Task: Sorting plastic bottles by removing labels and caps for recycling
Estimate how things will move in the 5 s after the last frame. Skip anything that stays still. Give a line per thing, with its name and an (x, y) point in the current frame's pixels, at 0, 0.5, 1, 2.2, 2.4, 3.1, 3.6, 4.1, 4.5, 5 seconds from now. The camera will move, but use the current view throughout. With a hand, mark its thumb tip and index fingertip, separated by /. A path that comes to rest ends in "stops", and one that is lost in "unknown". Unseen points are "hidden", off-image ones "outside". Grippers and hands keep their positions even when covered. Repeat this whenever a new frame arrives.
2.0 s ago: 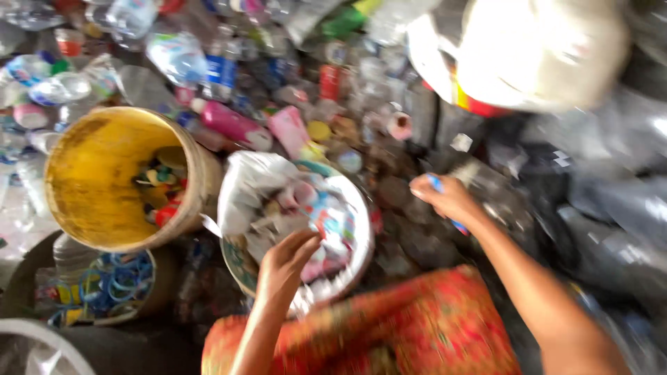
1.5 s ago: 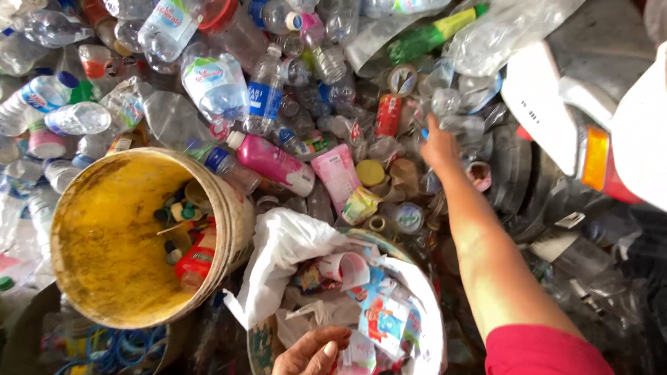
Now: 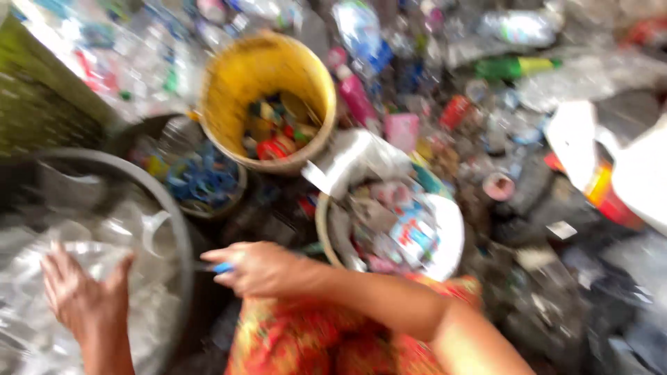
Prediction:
blue-handled utility knife: (219, 268) (116, 251) (332, 44) (445, 223) (352, 246) (193, 277) outside outside outside (121, 363)
large clear plastic bottle: (357, 29) (357, 29) (357, 29) (355, 129) (246, 178) outside outside outside outside (66, 273)
light blue and red bottle label: (355, 23) (355, 23) (355, 23) (365, 205) (300, 243) outside outside outside outside (136, 354)
left hand: (132, 259)/(55, 245) (114, 288)/(77, 279) (255, 254)/(241, 209) (352, 207)/(331, 170) (156, 272)/(120, 200) outside outside unknown
right hand: (224, 282)/(209, 261) (115, 265)/(135, 259) (319, 51)/(325, 44) (386, 240)/(410, 240) (309, 291)/(299, 231) (146, 290)/(175, 275) outside outside outside outside/(109, 357)

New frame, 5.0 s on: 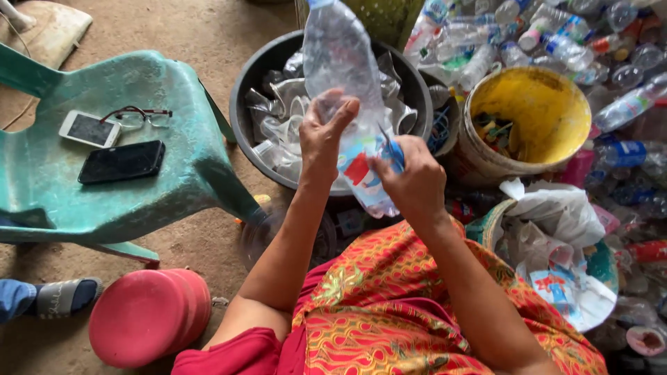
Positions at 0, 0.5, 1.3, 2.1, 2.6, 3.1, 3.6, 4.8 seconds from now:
blue-handled utility knife: (394, 153) (449, 141) (497, 131) (581, 247) outside outside outside (653, 218)
large clear plastic bottle: (349, 104) (334, 98) (345, 86) (480, 223) outside outside hidden hidden
light blue and red bottle label: (367, 165) (369, 155) (452, 133) (529, 276) stops
clear Pocari Sweat bottle: (628, 154) (628, 154) (628, 154) (628, 154) (628, 154) (628, 154) (628, 154) outside
dark blue Pocari Sweat label: (626, 154) (626, 154) (626, 154) (626, 154) (626, 154) (626, 154) (626, 154) (652, 191)
left hand: (356, 103)/(340, 93) (335, 92)/(321, 84) (321, 79)/(330, 76) (491, 213)/(491, 176) outside/(628, 374) outside (573, 320)/(570, 322) (545, 196)/(552, 211)
right hand: (371, 161)/(392, 146) (430, 140)/(426, 142) (477, 123)/(485, 122) (576, 230)/(558, 207) outside outside outside (609, 216)/(648, 196)

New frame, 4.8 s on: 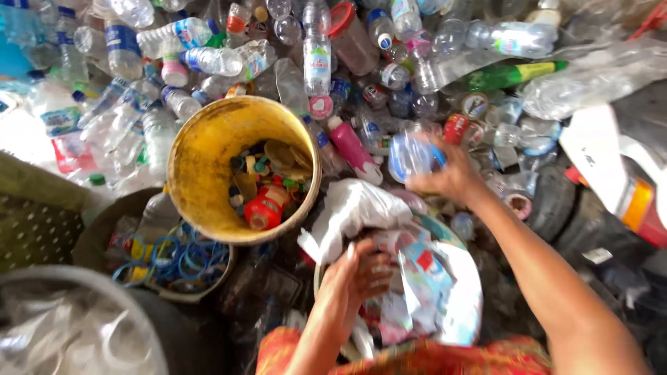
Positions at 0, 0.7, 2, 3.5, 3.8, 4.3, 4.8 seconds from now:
blue-handled utility knife: (438, 156) (613, 373) outside outside outside outside outside
clear Pocari Sweat bottle: (414, 156) outside outside outside outside outside outside
dark blue Pocari Sweat label: (414, 158) outside outside outside stops
left hand: (351, 253)/(374, 247) outside outside outside outside outside outside
right hand: (412, 188)/(414, 138) outside/(555, 339) outside outside/(465, 366) outside outside/(429, 372) outside

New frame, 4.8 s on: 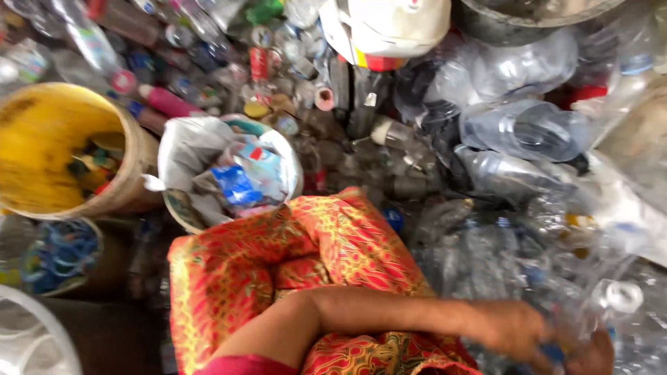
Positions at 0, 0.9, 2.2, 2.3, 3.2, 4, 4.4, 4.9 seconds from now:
blue-handled utility knife: (558, 356) (219, 92) (250, 213) (249, 215) (252, 225) (266, 222) (261, 227) (264, 232)
small clear bottle with pink neck: (206, 29) (206, 29) (230, 197) (230, 199) (249, 231) (255, 242) (245, 240) (241, 241)
pink bottle label: (160, 46) (160, 46) (250, 196) (249, 197) (249, 221) (256, 226) (245, 224) (250, 225)
left hand: (551, 367)/(575, 342) (205, 190)/(212, 184) (213, 178)/(207, 179) (214, 181)/(207, 183) (200, 191)/(201, 196) (228, 201)/(225, 202) (215, 193)/(212, 198) (215, 196)/(212, 206)
right hand: (546, 335)/(563, 297) (219, 95)/(218, 79) (245, 219)/(249, 210) (241, 223)/(249, 214) (218, 245)/(214, 221) (244, 234)/(253, 231) (229, 242)/(239, 230) (240, 233)/(252, 239)

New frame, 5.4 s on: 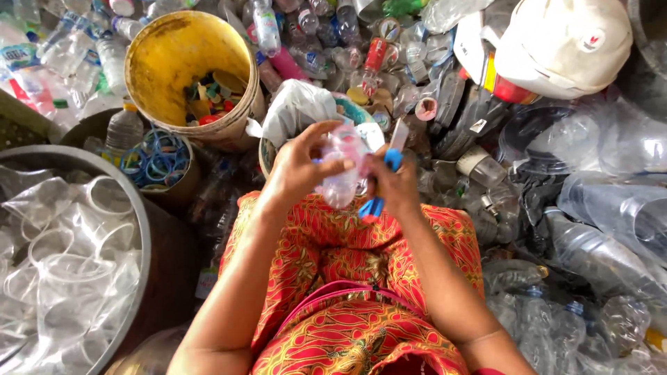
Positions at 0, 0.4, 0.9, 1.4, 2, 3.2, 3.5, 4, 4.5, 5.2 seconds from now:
blue-handled utility knife: (389, 167) (378, 179) (381, 174) (347, 139) (341, 152) (474, 124) (360, 145) (391, 134) (427, 133) (405, 139)
small clear bottle with pink neck: (340, 167) (336, 169) (334, 186) (317, 171) (324, 175) (268, 176) (317, 165) (353, 161) (381, 166) (375, 198)
pink bottle label: (351, 156) (346, 159) (351, 159) (320, 142) (327, 140) (473, 111) (441, 117) (393, 125) (350, 133) (350, 133)
left hand: (357, 163)/(343, 126) (356, 176)/(327, 126) (337, 167)/(323, 139) (305, 158)/(282, 139) (335, 171)/(315, 149) (265, 217)/(240, 182) (320, 200)/(293, 168) (362, 173)/(348, 167) (373, 201)/(365, 192) (378, 201)/(379, 194)
right hand: (366, 158)/(368, 173) (355, 166)/(355, 179) (357, 163)/(362, 163) (328, 137)/(331, 142) (338, 152)/(334, 142) (468, 119)/(471, 95) (347, 137)/(359, 132) (347, 148)/(360, 133) (390, 129)/(399, 126) (391, 140)/(384, 137)

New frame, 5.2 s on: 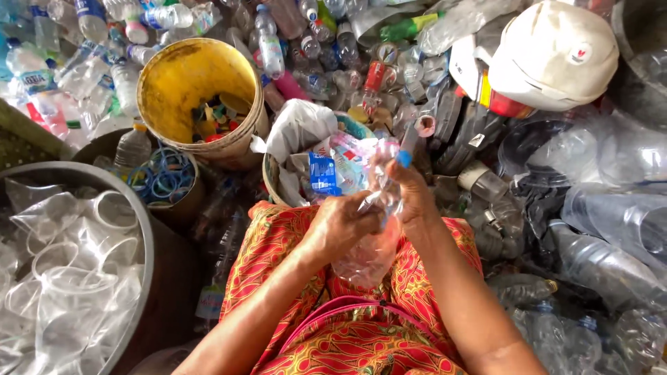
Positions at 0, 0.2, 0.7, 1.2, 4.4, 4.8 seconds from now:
blue-handled utility knife: (402, 161) (414, 164) (435, 165) (441, 166) (365, 100) (400, 166)
small clear bottle with pink neck: (375, 219) (374, 207) (394, 200) (392, 182) hidden hidden
clear bottle with white and red label: (347, 45) (347, 45) (347, 45) (347, 45) (330, 59) (327, 127)
left hand: (378, 220)/(379, 215) (377, 219)/(374, 205) (371, 231)/(379, 223) (370, 213)/(361, 192) (307, 151)/(316, 149) (312, 94)/(320, 98)
right hand: (389, 163)/(382, 160) (388, 159)/(394, 153) (418, 163)/(406, 153) (422, 145)/(423, 155) (358, 102)/(356, 100) (382, 172)/(386, 167)

